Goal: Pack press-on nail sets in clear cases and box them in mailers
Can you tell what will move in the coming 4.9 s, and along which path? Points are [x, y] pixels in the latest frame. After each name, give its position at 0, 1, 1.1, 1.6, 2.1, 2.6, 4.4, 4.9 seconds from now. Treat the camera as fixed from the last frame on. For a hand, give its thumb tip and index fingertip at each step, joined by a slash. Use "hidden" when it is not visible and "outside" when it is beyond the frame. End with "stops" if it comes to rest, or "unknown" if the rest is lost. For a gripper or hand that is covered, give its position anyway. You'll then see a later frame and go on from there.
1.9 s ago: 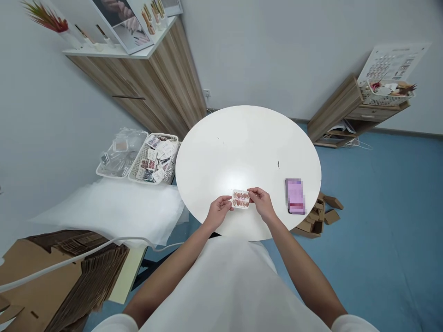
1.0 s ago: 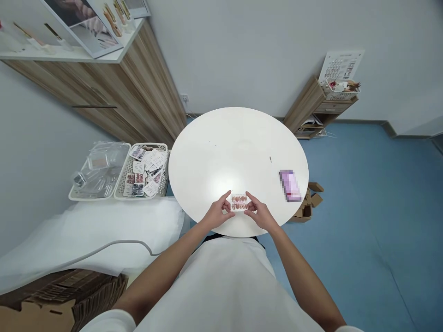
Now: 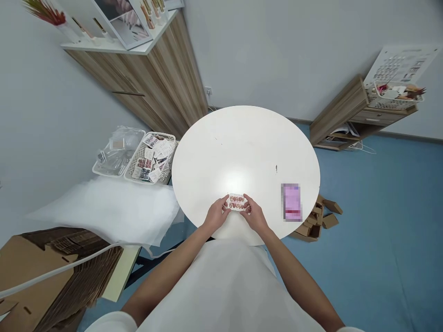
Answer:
card of pink press-on nails: [237, 203] [231, 202] [229, 201] [212, 191] [185, 170] [184, 171] hidden hidden
left hand: [229, 210]/[230, 196] [224, 213]/[224, 200] [222, 212]/[221, 198] [206, 202]/[206, 190] [181, 182]/[181, 171] [178, 182]/[179, 172] unknown
right hand: [243, 212]/[244, 195] [238, 212]/[239, 198] [235, 210]/[238, 196] [213, 199]/[221, 188] [186, 177]/[193, 167] [184, 177]/[192, 169] [123, 156]/[116, 150] [122, 155]/[114, 151]

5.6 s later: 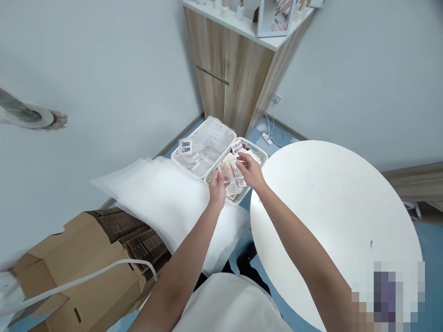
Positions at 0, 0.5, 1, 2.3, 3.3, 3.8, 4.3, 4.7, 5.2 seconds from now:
clear hinged plastic case: [230, 171] [303, 251] [369, 316] [377, 306] [390, 312] [401, 327] [402, 320] [384, 306] [358, 287]
left hand: [223, 173]/[224, 167] [300, 241]/[288, 223] outside/[349, 285] [367, 307]/[353, 296] [381, 331]/[377, 281] outside/[384, 295] [392, 329]/[374, 289] [382, 331]/[365, 295] [351, 304]/[337, 277]
right hand: [237, 163]/[237, 154] [324, 265]/[321, 257] [385, 330]/outside [403, 324]/[388, 308] outside/[400, 319] outside outside/[420, 331] [408, 304]/[388, 286] [371, 313]/[362, 289]

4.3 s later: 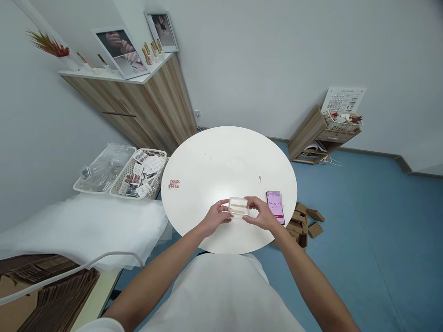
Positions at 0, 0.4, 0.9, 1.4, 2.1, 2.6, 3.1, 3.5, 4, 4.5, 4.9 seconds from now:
card of pink press-on nails: [174, 184] [174, 184] [174, 184] [174, 184] [174, 184] [174, 184] [174, 185] [174, 185] [178, 188] [211, 213] [231, 214]
left hand: [233, 215]/[231, 201] [231, 221]/[230, 208] [228, 220]/[224, 210] [224, 219]/[224, 211] [224, 222]/[222, 214] [178, 206]/[179, 201] [169, 192]/[170, 178] [170, 190]/[173, 180] [175, 195]/[175, 180] [205, 221]/[209, 204] [225, 223]/[228, 207]
right hand: [246, 218]/[247, 207] [247, 197]/[244, 195] [242, 219]/[242, 208] [239, 220]/[238, 209] [240, 222]/[241, 210] [217, 211]/[221, 196] [177, 192]/[182, 181] [178, 191]/[182, 181] [183, 196]/[185, 182] [216, 222]/[218, 205] [235, 224]/[237, 210]

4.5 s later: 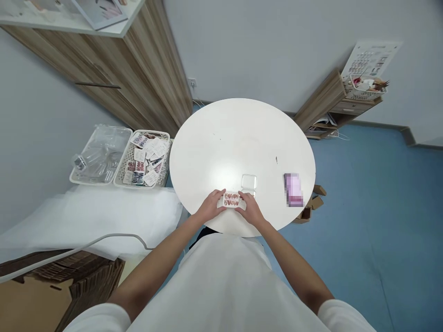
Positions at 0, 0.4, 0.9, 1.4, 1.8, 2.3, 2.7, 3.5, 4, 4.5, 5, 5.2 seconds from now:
card of pink press-on nails: [231, 199] [250, 198] [249, 197] [249, 197] [247, 198] [254, 202] [259, 205] [256, 200] [249, 200] [219, 196] [188, 178] [183, 169]
clear hinged plastic case: [248, 187] [248, 187] [248, 187] [249, 192] [248, 193] [254, 197] [258, 198] [256, 198] [249, 200] [219, 196] [188, 177] [183, 168]
left hand: [225, 207]/[227, 190] [244, 207]/[245, 191] [243, 205]/[244, 190] [245, 206]/[242, 190] [241, 203]/[241, 198] [247, 204]/[244, 201] [251, 207]/[247, 203] [251, 204]/[247, 200] [243, 204]/[237, 197] [217, 208]/[213, 188] [185, 186]/[183, 174] [181, 177]/[178, 166]
right hand: [236, 208]/[237, 191] [254, 208]/[255, 193] [253, 206]/[254, 192] [255, 208]/[256, 191] [257, 204]/[254, 193] [266, 198]/[261, 193] [269, 192]/[264, 188] [266, 202]/[264, 193] [258, 204]/[257, 196] [227, 200]/[228, 185] [193, 186]/[195, 172] [188, 177]/[189, 164]

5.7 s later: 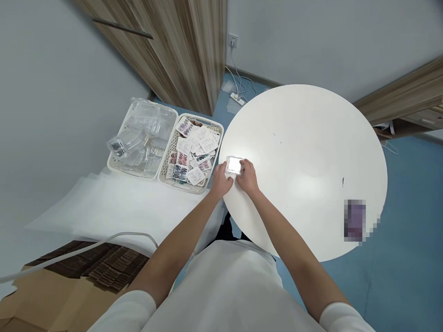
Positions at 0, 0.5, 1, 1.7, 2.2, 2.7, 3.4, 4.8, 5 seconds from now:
white foam wrapping sheet: [132, 208] [132, 208] [132, 208] [132, 208] [132, 208] [147, 211] [146, 242] [299, 195] [295, 191]
left hand: [230, 178]/[227, 161] [235, 183]/[224, 161] [241, 219]/[237, 201] [201, 251]/[192, 239] [189, 234]/[175, 217] [185, 232]/[172, 218] unknown
right hand: [240, 177]/[240, 161] [237, 184]/[246, 161] [259, 217]/[259, 200] [216, 243]/[210, 234] [174, 218]/[179, 204] [172, 216]/[172, 207] [144, 241]/[146, 219] [332, 253]/[326, 242] [320, 246]/[316, 236]

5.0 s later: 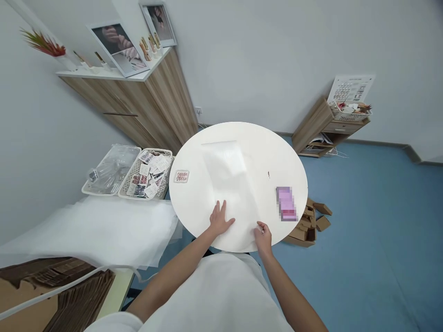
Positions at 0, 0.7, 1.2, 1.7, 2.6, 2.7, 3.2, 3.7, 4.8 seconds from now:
card of pink press-on nails: [181, 176] [181, 176] [181, 176] [181, 176] [205, 184] [218, 196] [236, 216] [234, 219] [234, 219]
clear hinged plastic case: [181, 176] [181, 176] [181, 176] [181, 176] [205, 184] [218, 196] [236, 215] [234, 219] [234, 219]
left hand: [232, 219]/[223, 202] [231, 223]/[228, 205] [232, 227]/[228, 206] [186, 190]/[176, 181] [197, 196]/[199, 185] [207, 204]/[211, 193] [227, 229]/[231, 217] [224, 238]/[227, 233] [218, 219]/[220, 210]
right hand: [256, 231]/[255, 224] [244, 215]/[242, 201] [245, 223]/[243, 207] [209, 196]/[210, 188] [214, 195]/[213, 186] [226, 202]/[224, 193] [247, 228]/[241, 218] [242, 237]/[241, 236] [247, 226]/[247, 227]

